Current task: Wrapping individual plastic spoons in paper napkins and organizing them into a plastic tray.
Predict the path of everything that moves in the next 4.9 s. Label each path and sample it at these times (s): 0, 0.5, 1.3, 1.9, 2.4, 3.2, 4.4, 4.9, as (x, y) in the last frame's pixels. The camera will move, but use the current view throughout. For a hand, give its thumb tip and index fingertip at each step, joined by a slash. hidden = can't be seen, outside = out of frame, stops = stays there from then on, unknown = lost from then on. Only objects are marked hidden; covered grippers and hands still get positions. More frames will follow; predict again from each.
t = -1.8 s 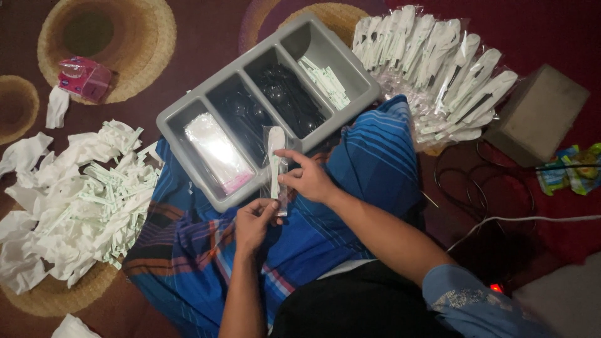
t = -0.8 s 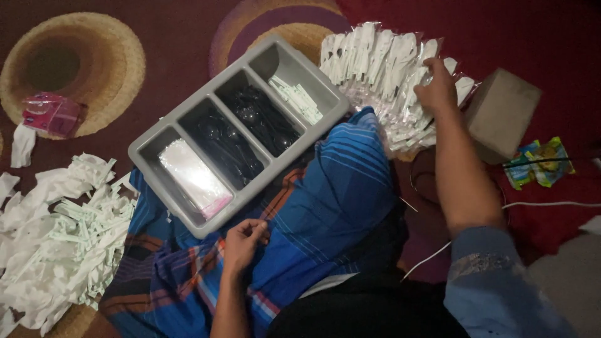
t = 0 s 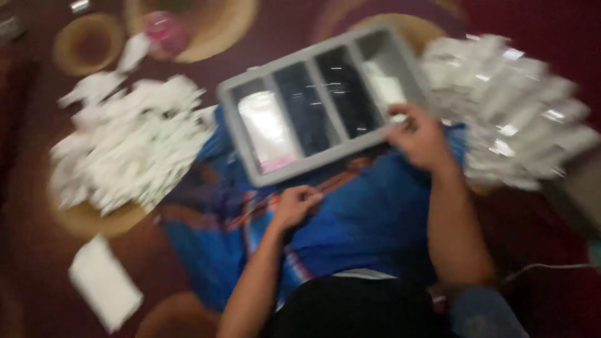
gray four-compartment cutlery tray: (327, 103) (328, 109) (322, 110) (322, 107) (324, 107) (328, 108) (331, 114) (337, 113)
white paper napkin: hidden hidden hidden hidden hidden hidden (185, 103) (195, 142)
left hand: (324, 199)/(322, 198) (289, 176)/(287, 170) (216, 154)/(215, 149) (192, 131)/(186, 120) (172, 119)/(171, 112) (182, 115)/(181, 111) (181, 116)/(180, 109) (183, 138)/(183, 135)
right hand: (388, 133)/(392, 112) (324, 167)/(321, 152) (322, 165)/(318, 155) (323, 158)/(320, 152) (318, 162)/(316, 159) stops

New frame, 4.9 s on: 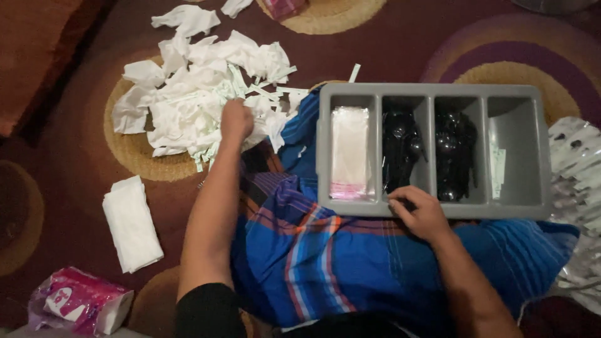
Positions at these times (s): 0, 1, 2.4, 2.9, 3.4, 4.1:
white paper napkin: (255, 115) (383, 167) (373, 175) (360, 184) (389, 196) (507, 157)
left hand: (245, 107)/(245, 103) (362, 159)/(363, 154) (344, 151)/(345, 147) (356, 168)/(358, 164) (401, 181)/(407, 177) (404, 162)/(397, 162)
right hand: (392, 200)/(390, 198) (401, 172)/(409, 150) (420, 188)/(414, 175) (370, 195)/(371, 187) (400, 238)/(401, 214) (493, 177)/(516, 151)

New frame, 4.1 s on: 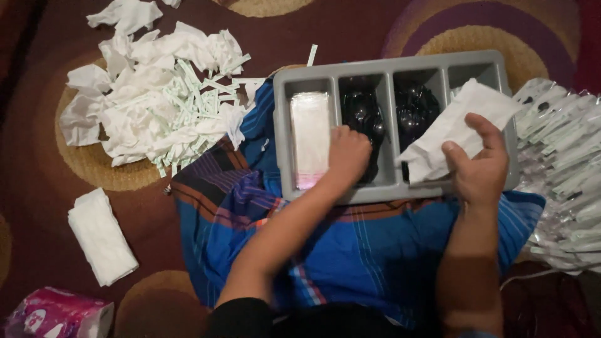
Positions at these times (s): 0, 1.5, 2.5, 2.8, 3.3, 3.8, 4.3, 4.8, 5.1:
white paper napkin: (457, 129) (419, 141) (393, 142) (387, 147) (379, 154) (374, 166) (365, 162) (364, 161) (353, 161)
black plastic fork: hidden hidden (389, 163) (385, 170) (377, 170) (372, 171) (356, 181) (360, 180) (354, 186)
left hand: (364, 145)/(358, 145) (354, 140)/(346, 147) (374, 195)/(365, 187) (370, 189)/(352, 160) (366, 197)/(363, 185) (363, 192)/(359, 186) (359, 185)/(354, 179) (363, 188)/(356, 178) (342, 155)/(333, 142)
right hand: (447, 151)/(466, 121) (415, 152)/(428, 129) (380, 162)/(407, 127) (380, 166)/(402, 130) (375, 166)/(396, 132) (378, 172)/(381, 153) (372, 185)/(368, 162) (360, 174)/(369, 157) (351, 179)/(356, 164)

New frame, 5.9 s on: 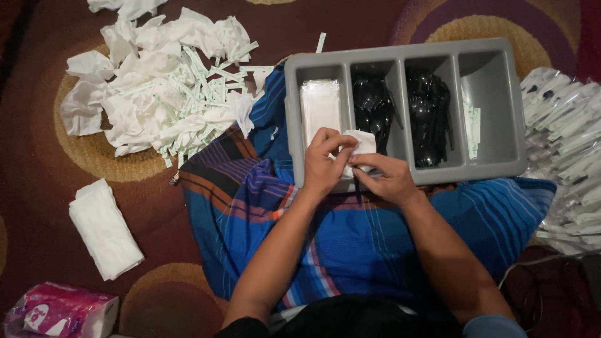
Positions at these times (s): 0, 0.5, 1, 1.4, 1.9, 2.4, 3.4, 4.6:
white paper napkin: (359, 147) (358, 150) (368, 164) (363, 162) (375, 151) (392, 142) stops
black plastic fork: (357, 175) (355, 171) (362, 183) (360, 181) (367, 172) (383, 154) (387, 151) (389, 145)
left hand: (351, 146)/(354, 139) (353, 146)/(348, 140) (365, 159)/(361, 152) (362, 158)/(358, 149) (365, 165)/(361, 151) (366, 170)/(366, 165) (372, 167)/(371, 151) (364, 154)/(365, 167)
right hand: (352, 168)/(351, 160) (377, 157)/(386, 133) (371, 153)/(372, 150) (365, 159)/(369, 153) (377, 152)/(380, 146) (401, 132)/(405, 134) (401, 131)/(402, 131) (405, 127)/(410, 126)

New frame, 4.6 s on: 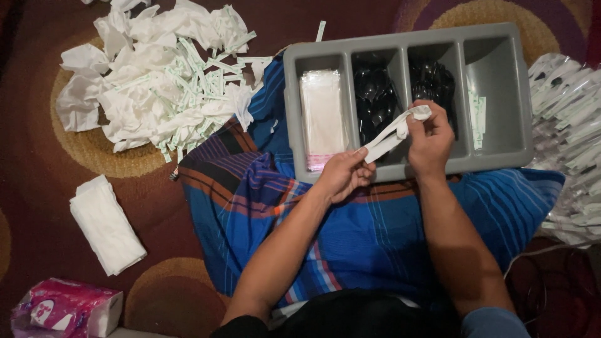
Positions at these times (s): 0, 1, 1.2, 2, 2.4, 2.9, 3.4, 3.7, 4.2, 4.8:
left hand: (365, 146)/(366, 159) (367, 149)/(368, 140) (369, 150)/(371, 144) (374, 151)/(368, 152) (372, 153)/(369, 153) (368, 147)/(363, 154) (367, 159)/(372, 153) (373, 164)/(372, 156) (374, 167)/(372, 160) (374, 169)/(373, 160)

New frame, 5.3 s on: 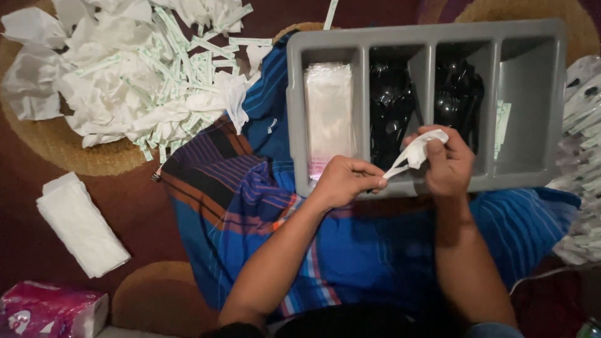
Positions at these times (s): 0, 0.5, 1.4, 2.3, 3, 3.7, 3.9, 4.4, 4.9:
white paper napkin: (415, 152) (419, 147) (412, 151) (377, 110) (391, 114) (426, 105) (426, 109) (402, 115) (397, 115)
black plastic fork: (406, 161) (408, 157) (403, 160) (372, 126) (384, 128) (417, 120) (418, 123) (397, 131) (393, 132)
empty clear plastic sleeve: hidden hidden hidden hidden hidden hidden (324, 127) (325, 128) (378, 131)
left hand: (383, 185)/(383, 176) (383, 182)/(384, 173) (382, 188)/(383, 179) (369, 158)/(364, 148) (376, 159)/(370, 150) (327, 147)/(331, 137) (326, 147)/(329, 147) (331, 144)/(333, 134) (349, 154)/(348, 143)
right hand: (431, 137)/(423, 129) (450, 132)/(424, 121) (432, 139)/(415, 127) (374, 155)/(363, 148) (376, 150)/(370, 154) (399, 145)/(394, 148) (400, 149)/(394, 150) (388, 157)/(383, 161) (387, 159)/(376, 162)

